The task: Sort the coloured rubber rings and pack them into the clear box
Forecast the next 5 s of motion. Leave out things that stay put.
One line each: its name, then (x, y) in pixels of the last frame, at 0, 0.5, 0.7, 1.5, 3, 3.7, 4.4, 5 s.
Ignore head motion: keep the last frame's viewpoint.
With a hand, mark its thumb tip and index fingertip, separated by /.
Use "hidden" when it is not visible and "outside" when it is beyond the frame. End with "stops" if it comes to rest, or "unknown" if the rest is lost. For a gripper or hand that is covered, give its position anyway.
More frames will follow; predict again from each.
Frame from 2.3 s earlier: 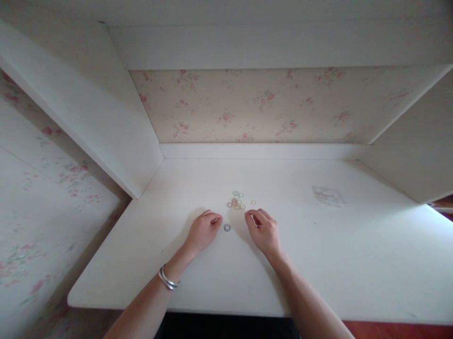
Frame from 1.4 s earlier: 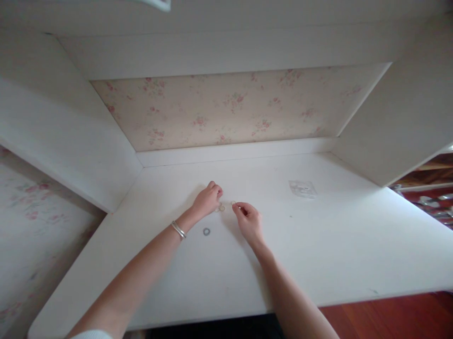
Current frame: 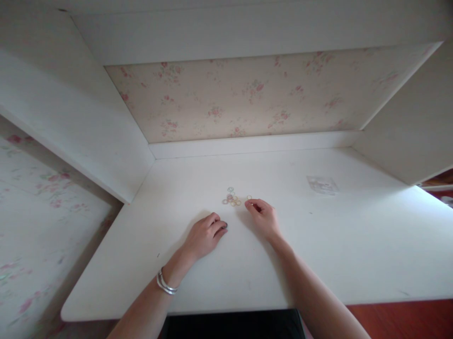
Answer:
yellow rubber ring: (234, 204) (234, 204) (234, 204) (234, 204) (233, 204) (233, 222) stops
yellow rubber ring: (239, 202) (239, 202) (239, 202) (239, 202) (239, 202) (239, 202) (239, 203) (236, 213)
left hand: (225, 229)/(226, 227) (224, 228)/(225, 229) (225, 228)/(225, 229) (222, 225)/(224, 226) (235, 207)/(236, 209) (231, 221)/(232, 222) (206, 208)/(208, 207) (205, 211)/(207, 212)
right hand: (248, 203)/(245, 205) (251, 201)/(248, 204) (257, 202)/(254, 197) (246, 208)/(243, 210) (254, 201)/(249, 203) (252, 202)/(247, 204) (244, 210)/(239, 205) (239, 213)/(236, 215)

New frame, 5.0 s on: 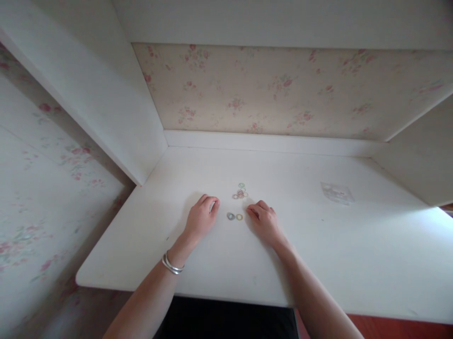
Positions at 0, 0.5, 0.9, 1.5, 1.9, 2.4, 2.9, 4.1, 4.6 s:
yellow rubber ring: (246, 209) (238, 216) (239, 217) (238, 216) (240, 216) hidden hidden hidden hidden
left hand: (217, 202)/(219, 203) (217, 203)/(219, 204) (217, 203)/(219, 204) (218, 204)/(220, 205) (226, 207)/(228, 208) (243, 200)/(245, 197) (243, 196)/(245, 199) (242, 203)/(243, 203) (241, 218)/(242, 218)
right hand: (250, 209)/(246, 211) (242, 219)/(238, 220) (243, 219)/(239, 220) (243, 218)/(238, 220) (259, 208)/(251, 203) (272, 213)/(264, 194) (269, 205)/(265, 194) (264, 205)/(260, 197) (264, 205)/(259, 197)

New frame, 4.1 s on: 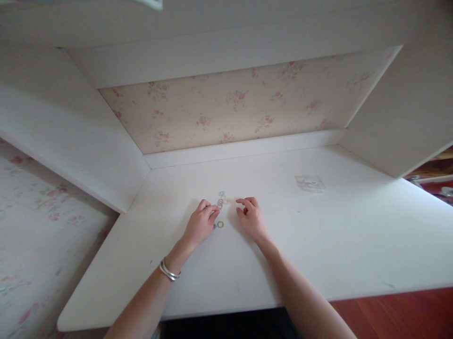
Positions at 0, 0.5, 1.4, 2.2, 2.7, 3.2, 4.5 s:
yellow rubber ring: (228, 202) (228, 202) (229, 209) (217, 224) (216, 225) stops
left hand: (217, 212)/(220, 211) (218, 226)/(221, 226) (204, 219)/(207, 219) (203, 219)/(206, 219) stops
right hand: (240, 209)/(236, 202) (240, 209)/(235, 203) (232, 210)/(231, 212) (222, 223)/(220, 224) (220, 227)/(218, 227) (218, 228)/(219, 223) (220, 207)/(218, 206)

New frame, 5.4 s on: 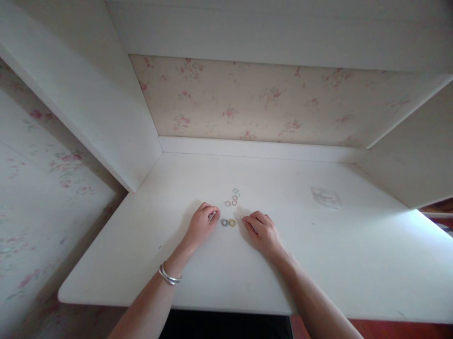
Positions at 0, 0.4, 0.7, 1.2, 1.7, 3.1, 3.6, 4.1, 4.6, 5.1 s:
left hand: (218, 213)/(221, 214) (219, 212)/(220, 213) (220, 212)/(221, 213) (220, 213)/(221, 214) (220, 213)/(222, 214) (219, 213)/(221, 214) (220, 213)/(222, 215) (221, 214)/(222, 214) (220, 214)/(222, 215) (230, 206)/(230, 204)
right hand: (246, 222)/(242, 221) (247, 224)/(242, 223) (247, 223)/(242, 222) (247, 222)/(242, 222) (231, 225)/(226, 225) (242, 211)/(239, 210) (244, 226)/(241, 225) (244, 226)/(240, 225) (252, 219)/(248, 219) (254, 218)/(250, 218)

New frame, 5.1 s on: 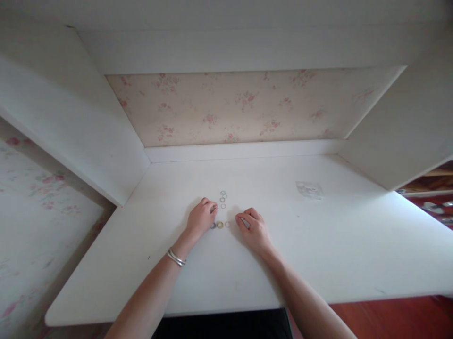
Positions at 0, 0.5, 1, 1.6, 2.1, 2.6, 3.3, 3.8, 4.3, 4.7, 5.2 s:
pink rubber ring: (216, 206) (215, 207) (230, 222) (230, 224) hidden hidden hidden hidden (227, 223) (227, 223) hidden
pink rubber ring: (223, 205) (223, 205) (223, 205) (223, 205) (225, 206) (232, 214) (227, 225) (226, 224) (227, 223) (227, 223) hidden
left hand: (217, 209)/(218, 207) (215, 207)/(217, 208) (229, 223)/(230, 225) (231, 226)/(229, 229) (229, 226)/(227, 231) (227, 223)/(226, 226) (213, 212)/(215, 209) (212, 212)/(215, 209) (214, 214)/(215, 216) (219, 215)/(219, 217) (229, 224)/(228, 227)
right hand: (239, 218)/(236, 218) (239, 217)/(235, 217) (238, 217)/(234, 218) (238, 216)/(234, 217) (229, 209)/(226, 209) (236, 214)/(233, 214) (230, 228)/(227, 228) (231, 227)/(227, 226) (237, 217)/(234, 217) stops

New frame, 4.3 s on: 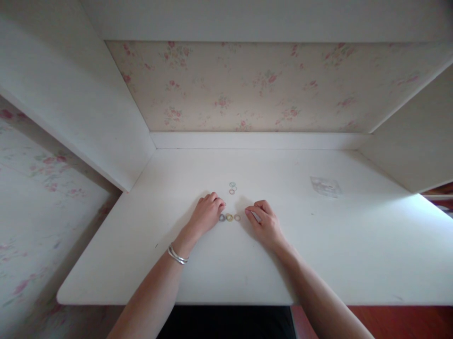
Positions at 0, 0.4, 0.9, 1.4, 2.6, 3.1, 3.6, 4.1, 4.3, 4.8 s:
pink rubber ring: (231, 191) (231, 191) (231, 191) (231, 191) (231, 191) (231, 191) (231, 191) (232, 196) (234, 199) (239, 216)
left hand: (223, 206)/(224, 208) (229, 208)/(229, 209) (240, 218)/(238, 220) (224, 200)/(225, 201) (223, 202)/(225, 203) (224, 202)/(225, 204) (223, 202)/(224, 203) stops
right hand: (249, 211)/(245, 211) (250, 211)/(246, 211) (249, 211)/(245, 211) (244, 214)/(242, 212) (242, 214)/(239, 215) (240, 214)/(237, 216) (241, 206)/(237, 205) (234, 197)/(233, 199) (236, 199)/(236, 202) (243, 214)/(241, 217)

